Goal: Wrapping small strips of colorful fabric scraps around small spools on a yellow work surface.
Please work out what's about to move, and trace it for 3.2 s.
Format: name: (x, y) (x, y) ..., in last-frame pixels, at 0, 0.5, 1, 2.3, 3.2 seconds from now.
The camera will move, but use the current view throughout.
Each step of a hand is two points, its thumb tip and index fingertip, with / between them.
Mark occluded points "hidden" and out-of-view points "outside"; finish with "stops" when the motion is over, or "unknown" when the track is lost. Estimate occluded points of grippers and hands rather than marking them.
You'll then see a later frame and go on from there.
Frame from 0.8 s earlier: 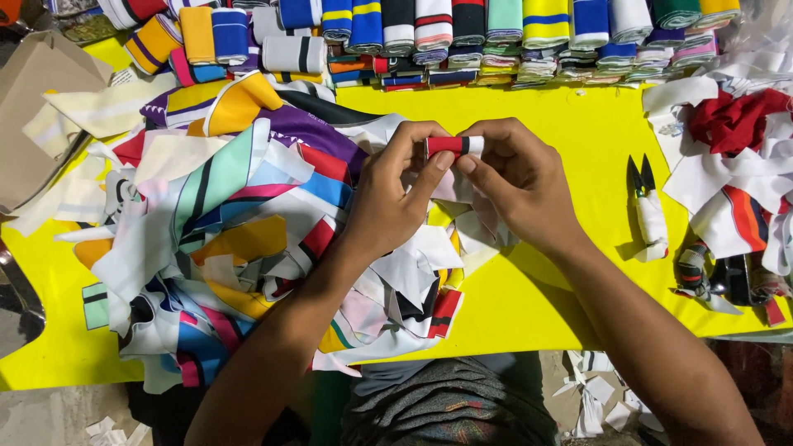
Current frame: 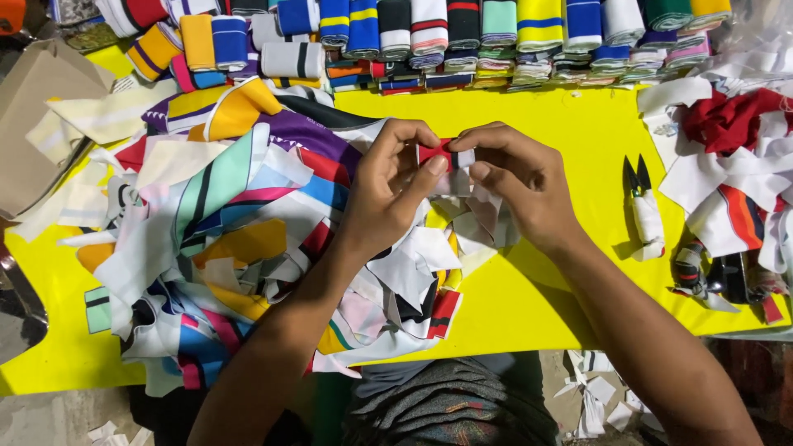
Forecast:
right hand: (470, 162)/(456, 141) (464, 161)/(461, 122) (464, 161)/(456, 135) (471, 163)/(465, 140) (485, 175)/(465, 150)

